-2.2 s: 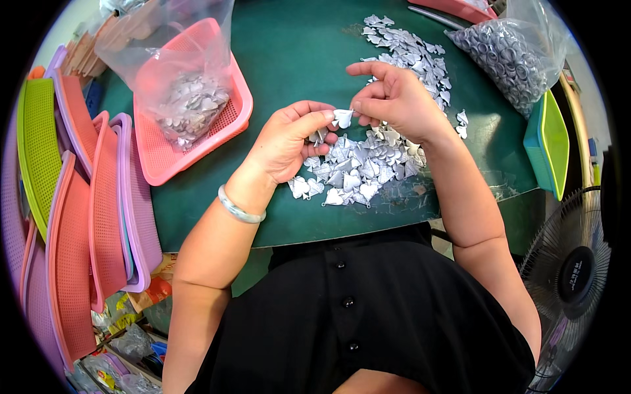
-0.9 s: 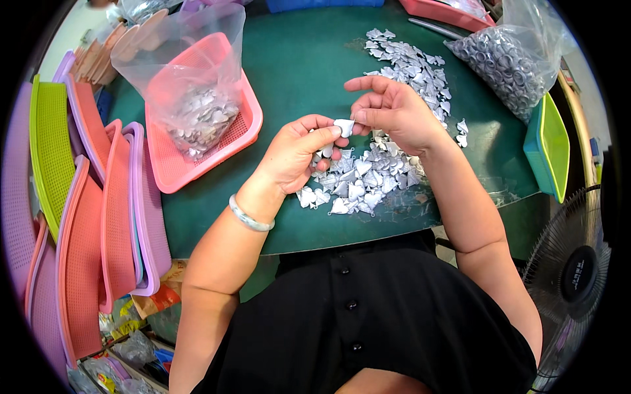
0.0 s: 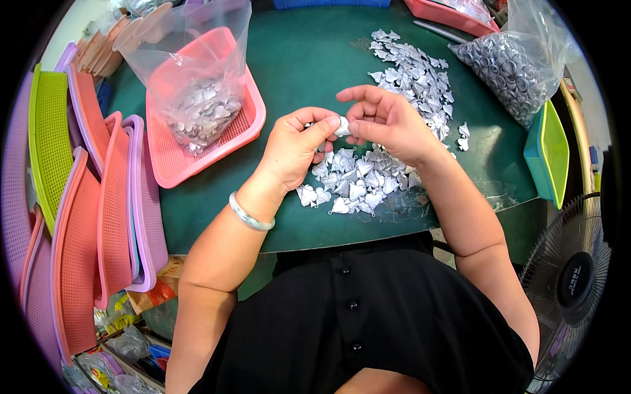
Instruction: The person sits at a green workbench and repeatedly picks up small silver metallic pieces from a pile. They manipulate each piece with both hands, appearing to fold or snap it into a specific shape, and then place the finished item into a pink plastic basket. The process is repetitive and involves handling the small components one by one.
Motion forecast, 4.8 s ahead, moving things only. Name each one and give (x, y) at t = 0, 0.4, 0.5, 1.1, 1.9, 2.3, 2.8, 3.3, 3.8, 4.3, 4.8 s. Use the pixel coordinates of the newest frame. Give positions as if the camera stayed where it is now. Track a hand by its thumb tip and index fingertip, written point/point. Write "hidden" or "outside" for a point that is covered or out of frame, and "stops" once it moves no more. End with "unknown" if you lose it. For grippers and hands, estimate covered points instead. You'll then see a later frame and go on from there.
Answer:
silver leaf-shaped charm: (342, 127) (340, 123) (339, 121) (337, 115) (342, 118) (343, 121) (355, 104) (347, 121) (344, 149) (344, 155) (340, 155)
left hand: (335, 119)/(337, 121) (332, 116)/(336, 116) (330, 113)/(335, 114) (329, 114)/(336, 104) (335, 121)/(342, 109) (336, 123)/(345, 115) outside (323, 137)/(322, 119) (333, 147)/(339, 145) (333, 152)/(343, 152) (327, 145)/(336, 146)
right hand: (351, 127)/(339, 102) (350, 128)/(339, 95) (351, 127)/(342, 90) (352, 121)/(352, 81) (357, 125)/(354, 85) (358, 125)/(352, 89) (369, 95)/(373, 59) (367, 105)/(362, 62) (361, 142)/(360, 91) (361, 149)/(358, 99) (363, 154)/(355, 110)

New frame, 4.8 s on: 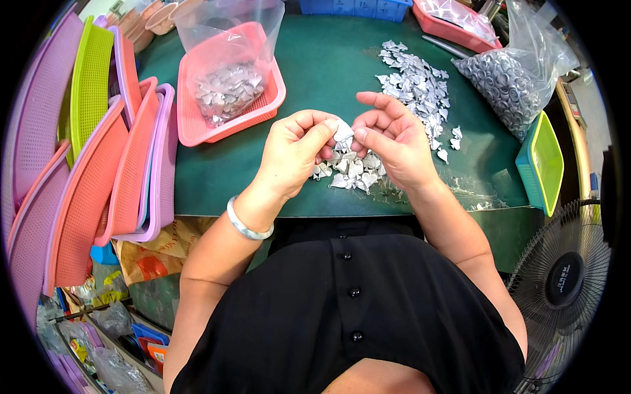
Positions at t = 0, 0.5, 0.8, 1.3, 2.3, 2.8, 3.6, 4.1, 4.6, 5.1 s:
left hand: (333, 120)/(341, 124) (334, 117)/(341, 122) (334, 115)/(343, 120) (336, 118)/(344, 123) (334, 132)/(337, 125) (338, 139)/(339, 129) (345, 151)/(343, 141) (341, 153)/(340, 143) (344, 151)/(337, 146) (337, 143)/(338, 131)
right hand: (361, 130)/(359, 98) (352, 145)/(356, 106) (346, 150)/(357, 104) (340, 151)/(354, 103) (361, 132)/(376, 90) (363, 131)/(376, 87) (360, 128)/(359, 87) (356, 131)/(355, 91) (353, 139)/(349, 97) (354, 132)/(346, 104)

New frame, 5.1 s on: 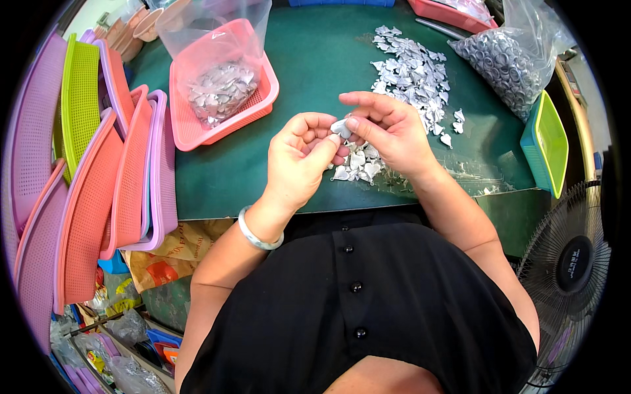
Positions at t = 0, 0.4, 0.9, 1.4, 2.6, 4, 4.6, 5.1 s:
silver leaf-shaped charm: (340, 128) (340, 133) (340, 135) (312, 147) hidden hidden hidden hidden
handful of silver charms: hidden hidden hidden hidden (322, 156) (318, 168) (307, 160) (311, 165)
left hand: (335, 136)/(336, 123) (333, 132)/(335, 126) (330, 130)/(334, 130) (308, 139)/(315, 131) (317, 146)/(330, 140) (322, 151)/(331, 146) (300, 147)/(308, 142) (312, 147)/(320, 141)
right hand: (352, 122)/(342, 94) (352, 123)/(341, 99) (350, 126)/(340, 102) (363, 134)/(345, 113) (367, 145)/(346, 121) (369, 150)/(347, 125) (356, 154)/(332, 131) (357, 157)/(331, 140)

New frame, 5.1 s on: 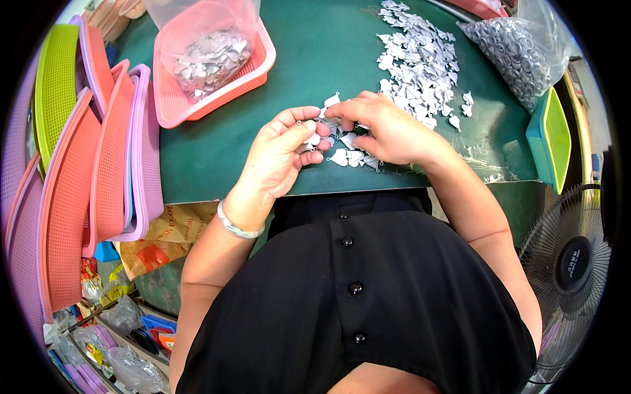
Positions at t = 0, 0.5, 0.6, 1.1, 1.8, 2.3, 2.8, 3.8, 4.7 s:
handful of silver charms: (310, 142) (314, 151) (322, 150) (319, 144) (326, 152) (318, 140) (312, 143) (318, 142) (314, 132)
silver leaf-shaped charm: hidden hidden hidden hidden hidden hidden (340, 156) (341, 141) (340, 122)
left hand: (311, 122)/(320, 115) (318, 126)/(329, 127) (324, 126)/(337, 125) (313, 124)/(328, 121) (328, 128)/(342, 127) (310, 120)/(328, 118) (308, 121)/(323, 119) (318, 127)/(326, 117) (323, 122)/(323, 106)
right hand: (360, 134)/(333, 114) (356, 131)/(332, 100) (349, 139)/(326, 116) (374, 141)/(344, 114) (361, 112)/(357, 71) (361, 150)/(350, 116) (350, 158)/(340, 140) (357, 141)/(344, 123) (353, 128)/(345, 109)

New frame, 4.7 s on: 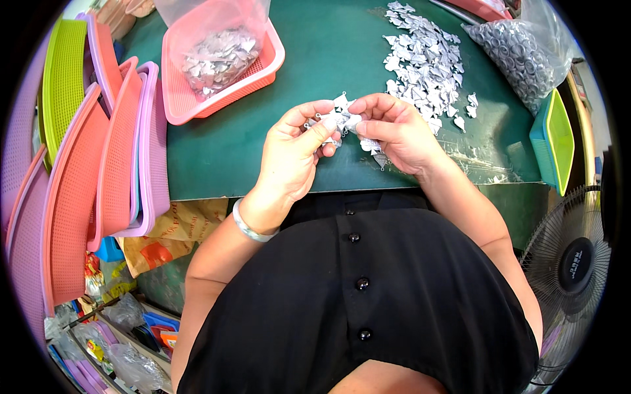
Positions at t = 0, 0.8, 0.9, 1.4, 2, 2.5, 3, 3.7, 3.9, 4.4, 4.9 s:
handful of silver charms: (321, 131) (317, 130) (317, 130) (317, 134) (319, 146) (323, 148) (325, 146) (336, 158) (336, 156) (321, 134) (272, 48)
silver leaf-shaped charm: (347, 121) (341, 122) (341, 122) (340, 121) (352, 117) (347, 122) (342, 124) (355, 130) (353, 129) (352, 127) (318, 39)
left hand: (331, 121)/(331, 105) (335, 125)/(329, 112) (335, 125)/(329, 113) (338, 129)/(333, 116) (320, 116)/(330, 118) (329, 113)/(334, 123) (327, 116)/(330, 122) (345, 128)/(350, 130) (339, 124)/(346, 127) (341, 131)/(340, 114) (306, 43)/(302, 20)
right hand: (360, 127)/(352, 109) (358, 128)/(346, 115) (358, 129)/(346, 116) (358, 130)/(346, 120) (363, 120)/(356, 87) (363, 128)/(359, 82) (361, 127)/(361, 82) (368, 114)/(364, 80) (368, 120)/(363, 82) (370, 133)/(375, 81) (376, 116)/(376, 73)

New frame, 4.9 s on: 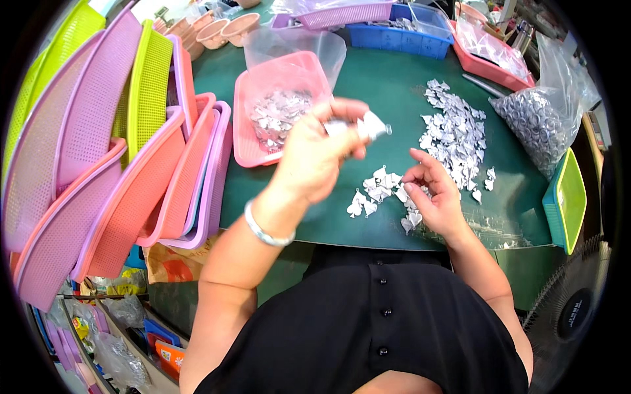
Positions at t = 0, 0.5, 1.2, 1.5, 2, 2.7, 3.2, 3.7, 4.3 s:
silver leaf-shaped charm: hidden hidden (386, 181) (377, 186) (365, 188) hidden hidden hidden hidden
handful of silver charms: hidden hidden hidden hidden hidden (370, 186) (363, 193) (358, 201) (359, 201)
left hand: (363, 129)/(362, 108) (299, 49)/(302, 33) (370, 180)/(378, 182) (361, 171)/(379, 175) (360, 175)/(372, 176) (364, 174)/(375, 167) (362, 175)/(371, 175) (367, 182)/(372, 181) (367, 182)/(373, 182)
right hand: (407, 188)/(411, 152) (408, 180)/(402, 148) (398, 184)/(388, 147) (398, 176)/(381, 147) (393, 175)/(385, 144) (403, 177)/(394, 150) (404, 180)/(386, 157) (400, 183)/(383, 156) (393, 189)/(382, 159)

